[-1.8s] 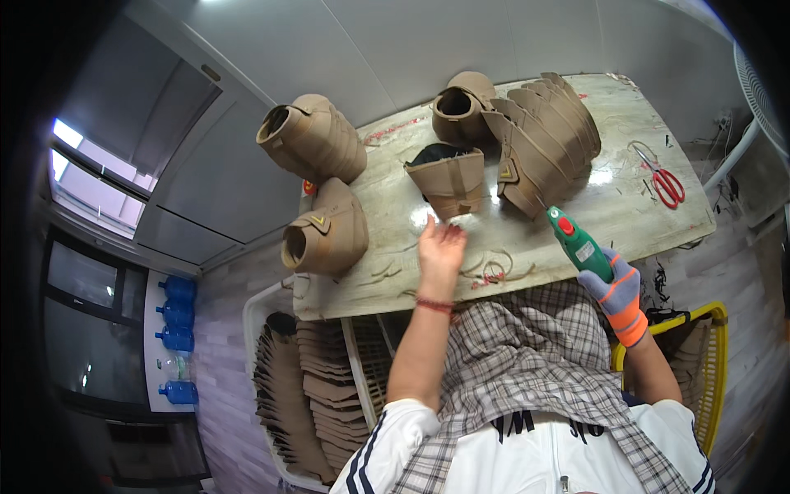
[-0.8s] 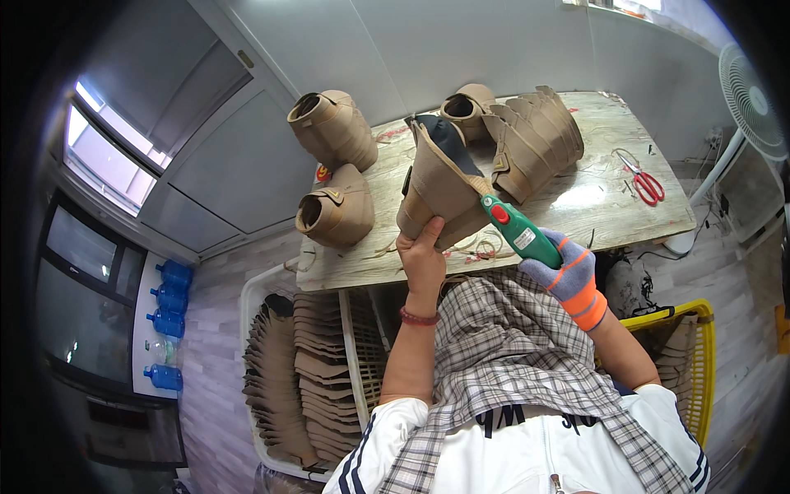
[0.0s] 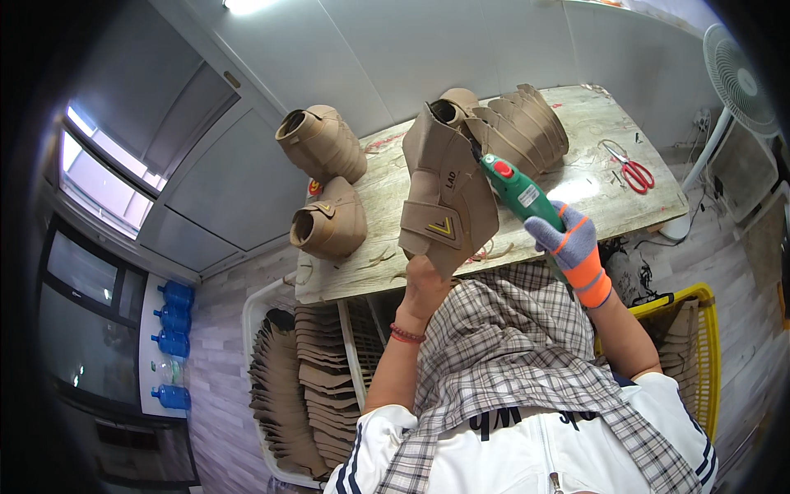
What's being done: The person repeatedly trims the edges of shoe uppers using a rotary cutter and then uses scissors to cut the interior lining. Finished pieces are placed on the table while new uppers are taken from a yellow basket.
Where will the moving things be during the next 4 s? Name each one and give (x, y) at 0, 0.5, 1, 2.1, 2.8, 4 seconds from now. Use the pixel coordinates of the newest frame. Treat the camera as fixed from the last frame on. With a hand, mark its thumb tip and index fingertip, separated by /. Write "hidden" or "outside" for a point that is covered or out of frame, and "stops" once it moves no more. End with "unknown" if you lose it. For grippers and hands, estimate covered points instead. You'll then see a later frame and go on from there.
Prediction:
green electric cutter: (521, 193) (527, 232) (513, 239) (550, 193) (561, 193) (582, 191)
tan shoe upper: (447, 195) (392, 216) (406, 218) (406, 102) (430, 120) (383, 137)
short stack of tan shoe uppers: (456, 106) (456, 106) (456, 106) (456, 106) (446, 124) (406, 138)
left hand: (451, 260)/(456, 251) (336, 214)/(347, 200) (359, 211)/(371, 201) (419, 133)/(413, 125) (424, 126)/(419, 114) (418, 148)/(414, 141)
right hand: (525, 223)/(531, 213) (531, 260)/(542, 224) (518, 270)/(529, 228) (548, 219)/(558, 200) (558, 217)/(571, 196) (579, 207)/(583, 205)

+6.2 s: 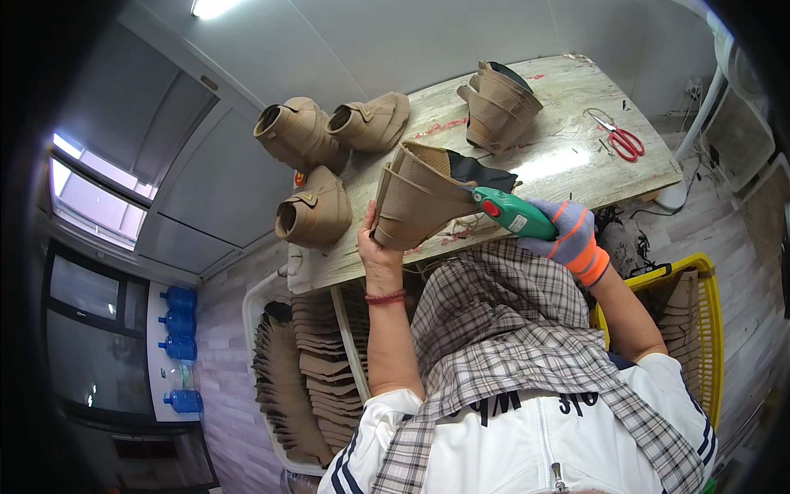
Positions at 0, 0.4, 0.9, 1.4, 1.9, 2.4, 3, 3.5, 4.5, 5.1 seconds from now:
green electric cutter: (515, 214) (510, 194) (512, 179) (520, 166) (548, 165) (529, 166) (498, 161) (501, 191) (512, 159) (515, 212)
tan shoe upper: (420, 198) (419, 173) (422, 159) (440, 167) (259, 177) (287, 111) (291, 102) (408, 151) (428, 170) (384, 195)
left hand: (366, 203)/(381, 190) (404, 210)/(398, 186) (439, 220)/(435, 212) (450, 236)/(452, 227) (286, 228)/(265, 211) (286, 119)/(279, 107) (279, 124)/(269, 113) (410, 187)/(404, 164) (435, 232)/(435, 218) (333, 197)/(341, 184)
right hand: (522, 243)/(528, 204) (513, 223)/(526, 194) (513, 207)/(526, 189) (520, 188)/(526, 186) (553, 183)/(556, 189) (532, 187)/(538, 181) (503, 190)/(513, 167) (505, 227)/(516, 196) (517, 184)/(520, 185) (523, 239)/(529, 201)

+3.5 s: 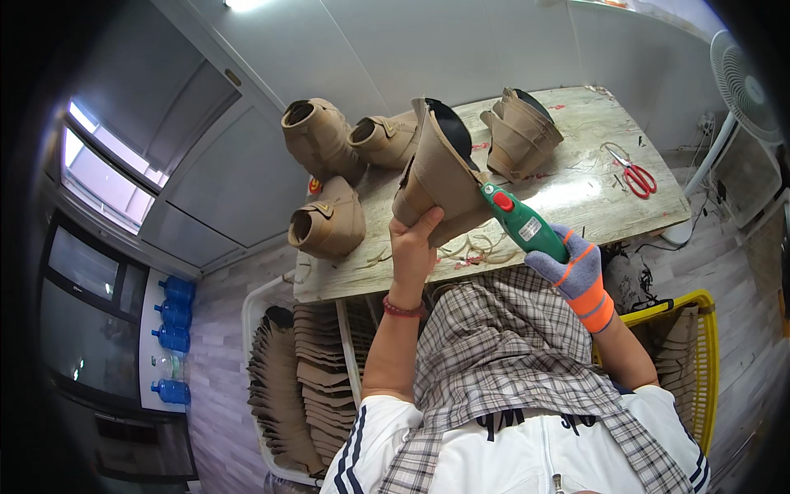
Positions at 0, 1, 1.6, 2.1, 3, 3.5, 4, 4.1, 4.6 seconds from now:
green electric cutter: (523, 224) (537, 192) (534, 243) (524, 245) (549, 218) (553, 215) (590, 203) (593, 202) (574, 214)
tan shoe upper: (439, 175) (453, 195) (406, 214) (421, 216) (380, 144) (310, 118) stops
tan shoe upper: (512, 151) (512, 151) (512, 151) (512, 151) (512, 151) (512, 151) (512, 151) (512, 151) (473, 145)
left hand: (437, 211)/(431, 187) (454, 257)/(455, 243) (353, 211)/(363, 199) (374, 209)/(385, 197) (356, 169)/(341, 164) (322, 122)/(300, 101) (393, 134)/(388, 129) (461, 161)/(460, 163) (477, 172)/(474, 162)
right hand: (526, 259)/(537, 229) (540, 218)/(541, 218) (538, 270)/(548, 235) (531, 275)/(540, 235) (546, 243)/(557, 223) (554, 239)/(563, 218) (590, 219)/(590, 223) (595, 219)/(594, 224) (571, 236)/(580, 230)

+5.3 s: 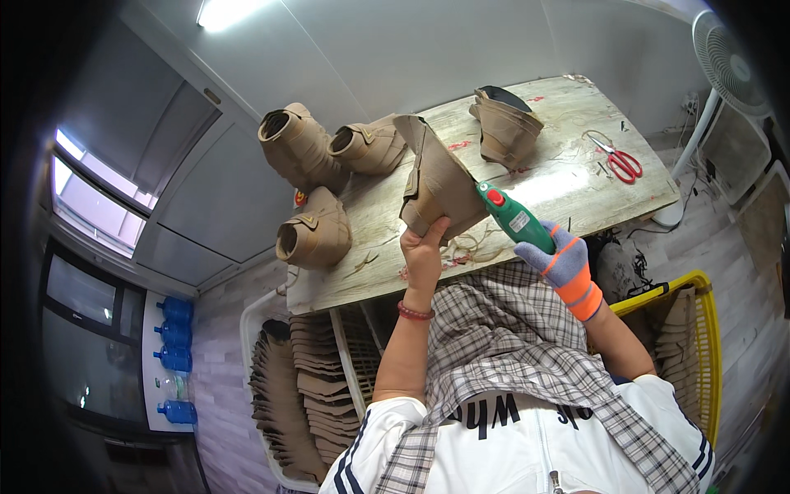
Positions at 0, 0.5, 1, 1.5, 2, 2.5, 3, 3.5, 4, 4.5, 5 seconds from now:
green electric cutter: (515, 219) (518, 205) (535, 190) (520, 238) (511, 243) (505, 230) (532, 208) (545, 200) (591, 193) (576, 200) (526, 233)
tan shoe upper: (438, 183) (441, 186) (440, 204) (389, 224) (401, 222) (407, 202) (270, 121) (285, 122) stops
nested bunch of tan shoe uppers: (506, 127) (506, 127) (506, 127) (506, 127) (506, 127) (506, 127) (506, 127) (506, 127) (507, 126) (491, 150) (445, 194)
left hand: (445, 222)/(439, 208) (460, 246)/(458, 238) (429, 265)/(435, 252) (333, 222)/(341, 209) (355, 218)/(362, 207) (397, 213)/(392, 210) (265, 126)/(252, 104) (290, 124)/(271, 88) (491, 159)/(492, 160) (461, 175)/(461, 163) (415, 238)/(413, 213)
right hand: (516, 247)/(528, 227) (520, 232)/(527, 223) (538, 214)/(541, 212) (523, 266)/(532, 227) (518, 271)/(525, 231) (508, 261)/(517, 229) (535, 237)/(542, 209) (544, 225)/(553, 207) (589, 210)/(590, 212) (571, 223)/(583, 214) (527, 262)/(543, 230)

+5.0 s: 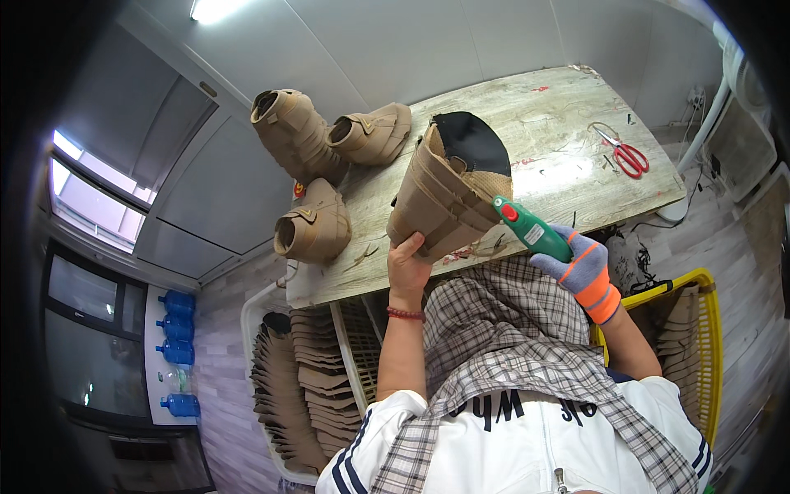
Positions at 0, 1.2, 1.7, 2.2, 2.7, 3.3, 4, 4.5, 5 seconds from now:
green electric cutter: (532, 230) (540, 187) (543, 221) (535, 229) (522, 228) (564, 164) (540, 184) (525, 192) (534, 180)
nested bunch of tan shoe uppers: (449, 188) (455, 188) (399, 211) (405, 214) (427, 200) (450, 112) (449, 130) (444, 153) (448, 149)
left hand: (418, 232)/(416, 206) (452, 266)/(455, 253) (335, 216)/(349, 203) (339, 214)/(356, 205) (360, 202)/(380, 189) (447, 134)/(441, 124) (407, 146)/(408, 130) (435, 188)/(433, 169) (461, 218)/(451, 209)
right hand: (533, 260)/(550, 226) (539, 208)/(543, 205) (547, 249)/(561, 214) (543, 257)/(553, 216) (523, 257)/(541, 215) (559, 188)/(564, 186) (536, 213)/(553, 189) (525, 223)/(538, 201) (532, 209)/(540, 200)

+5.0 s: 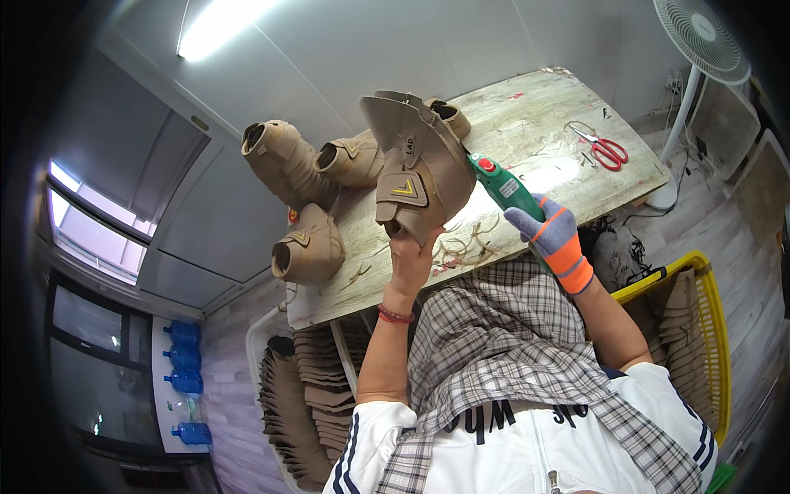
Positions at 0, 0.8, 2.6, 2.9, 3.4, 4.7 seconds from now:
green electric cutter: (506, 186) (522, 194) (533, 183) (545, 177) (501, 188) (513, 188)
nested bunch of tan shoe uppers: (420, 167) (397, 208) (402, 117) (428, 104) (407, 149) (405, 201)
left hand: (441, 231)/(432, 223) (361, 225)/(368, 210) (423, 136)/(403, 138) (440, 107)/(423, 108) (396, 167)/(389, 148) (403, 243)/(401, 229)
right hand: (506, 214)/(515, 205) (522, 220)/(535, 199) (529, 207)/(537, 193) (540, 200)/(549, 191) (500, 213)/(513, 193) (515, 215)/(523, 203)

